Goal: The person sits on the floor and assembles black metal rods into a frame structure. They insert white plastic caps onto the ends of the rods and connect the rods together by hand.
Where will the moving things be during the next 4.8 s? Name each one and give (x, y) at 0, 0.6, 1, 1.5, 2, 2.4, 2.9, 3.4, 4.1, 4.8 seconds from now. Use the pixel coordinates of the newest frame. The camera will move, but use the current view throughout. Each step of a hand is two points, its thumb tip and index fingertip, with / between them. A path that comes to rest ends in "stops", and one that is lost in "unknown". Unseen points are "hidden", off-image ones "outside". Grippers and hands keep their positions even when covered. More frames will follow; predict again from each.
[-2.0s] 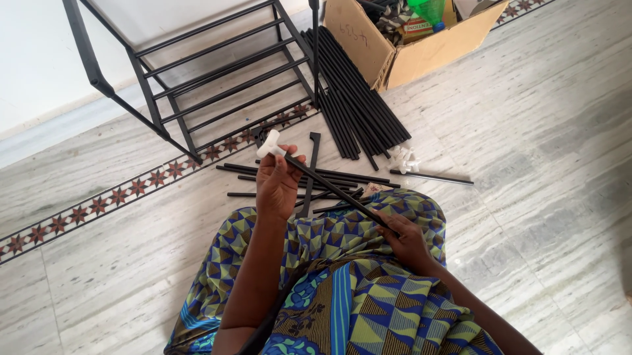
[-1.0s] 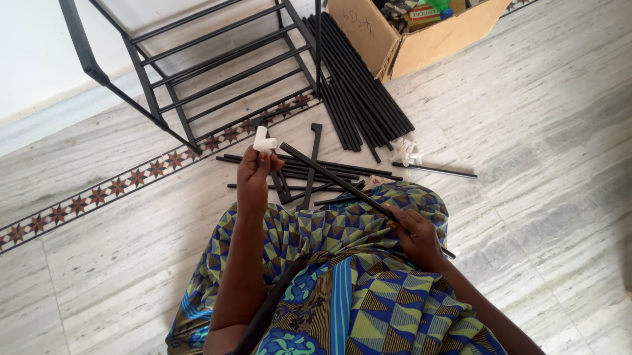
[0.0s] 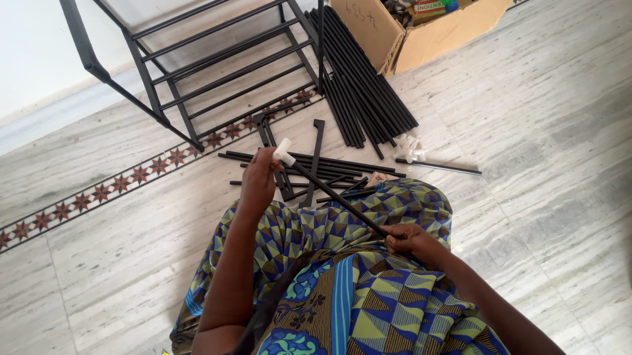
white plastic corner connector: (283, 153) (255, 141) (197, 152) (245, 151) (263, 147) (244, 132) (235, 128) (265, 137) (302, 135) (302, 132)
black metal rod: (351, 208) (327, 183) (283, 165) hidden hidden hidden hidden hidden hidden hidden
long black metal rod: hidden hidden hidden hidden (345, 171) (342, 162) (434, 153) (447, 210) (465, 213) (465, 213)
left hand: (270, 164)/(278, 150) (276, 153)/(278, 150) (224, 157)/(214, 147) (262, 162)/(254, 147) (274, 158)/(274, 152) (258, 147)/(257, 140) (253, 139)/(229, 121) (272, 144)/(257, 119) (301, 143)/(295, 117) (302, 140)/(293, 114)
right hand: (387, 240)/(374, 231) (372, 212)/(371, 191) (403, 187)/(405, 175) (368, 182)/(365, 164) (367, 179)/(370, 169) (396, 178)/(394, 168) (451, 227)/(452, 215) (419, 204)/(418, 180) (415, 198)/(398, 171) (412, 196)/(398, 171)

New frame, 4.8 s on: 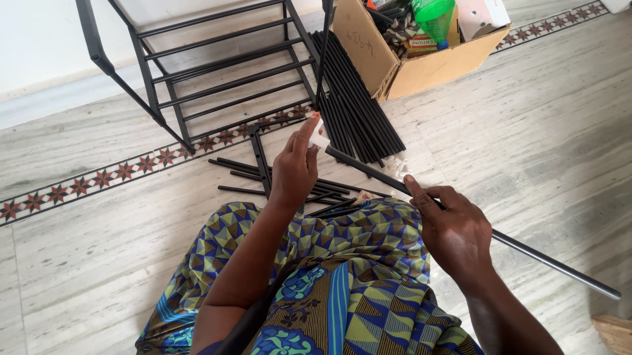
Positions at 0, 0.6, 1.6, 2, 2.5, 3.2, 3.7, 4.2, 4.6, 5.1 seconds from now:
white plastic corner connector: (318, 136) (318, 137) (317, 146) (303, 136) (242, 125) (227, 142) (250, 151) hidden hidden hidden
long black metal rod: (464, 220) (464, 218) (445, 206) (439, 180) (388, 92) (380, 83) (410, 116) (325, 57) (281, 68) (285, 97)
thin black metal rod: hidden hidden hidden hidden hidden (347, 190) (353, 182) (417, 200) (431, 206) (434, 251)
left hand: (316, 144)/(313, 118) (316, 144)/(311, 118) (318, 155)/(312, 130) (330, 161)/(332, 135) (296, 120)/(289, 115) (279, 127)/(273, 122) (304, 144)/(297, 136) (242, 121)/(236, 119) (227, 135)/(220, 132) (196, 174)/(194, 167)
right hand: (416, 203)/(407, 178) (419, 201)/(406, 177) (404, 198)/(394, 179) (396, 180)/(386, 157) (373, 172)/(371, 160) (348, 198)/(347, 187) (355, 185)/(356, 183) (427, 221)/(428, 205) (442, 225)/(443, 217) (433, 257)/(434, 250)

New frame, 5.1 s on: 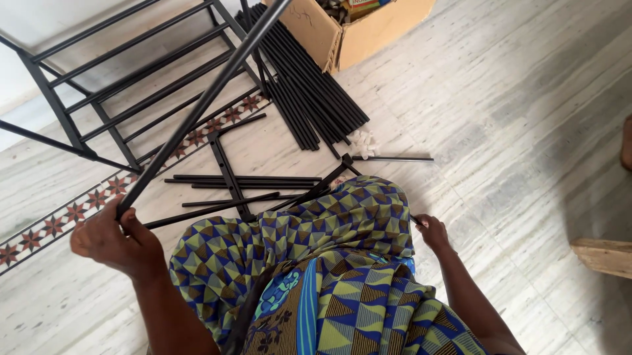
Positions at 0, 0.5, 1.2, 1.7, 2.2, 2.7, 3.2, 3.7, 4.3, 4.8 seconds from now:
white plastic corner connector: hidden (69, 226) hidden hidden (102, 191) (114, 186) (127, 181) (116, 198) (137, 205) (143, 187)
long black metal rod: (205, 102) (266, 119) (270, 113) (279, 120) (284, 124) (289, 127) (289, 120) (277, 104) (294, 111) (305, 110)
thin black metal rod: (411, 217) hidden hidden (443, 244) stops
white plastic corner connector: hidden (376, 152) (394, 122) (441, 104) (474, 72) (475, 66) (460, 60) (427, 26) (438, 29) (461, 35)
left hand: (124, 215)/(123, 206) (141, 208)/(136, 199) (158, 180)/(154, 177) (162, 180)/(155, 178) (171, 172)/(164, 170) (174, 175)/(168, 172) (218, 151)/(204, 139) (214, 141)/(201, 139) (240, 149)/(223, 143) (255, 139)/(237, 133)
right hand: (412, 222)/(412, 214) (381, 158)/(381, 147) (405, 121)/(403, 117) (450, 102)/(447, 92) (470, 72)/(478, 57) (465, 68)/(481, 51) (450, 69)/(474, 43) (420, 105)/(427, 84) (347, 165)/(343, 151) (351, 160)/(344, 152)

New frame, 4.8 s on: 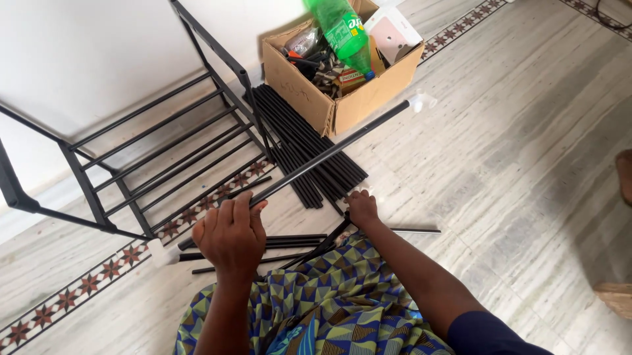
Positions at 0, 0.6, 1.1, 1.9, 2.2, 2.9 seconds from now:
white plastic corner connector: (163, 251) (143, 253) (145, 255) (145, 256) (143, 257) (140, 260)
long black metal rod: (301, 171) (280, 155) (279, 159) (280, 154) (279, 156) (273, 161)
white plastic corner connector: (422, 101) (399, 81) (400, 83) (413, 66) (413, 68) (400, 75)
black metal rod: hidden (343, 157) (417, 167) (402, 156) (396, 154) (399, 162)
left hand: (260, 200)/(244, 196) (228, 193)/(216, 194) (228, 197)/(217, 197) (222, 197)/(215, 197) (219, 199)/(213, 199) (218, 202)/(208, 197)
right hand: (353, 209)/(345, 201) (375, 176)/(375, 171) (448, 125)/(474, 111) (415, 107)/(428, 94) (404, 105)/(416, 91) (396, 107)/(404, 97)

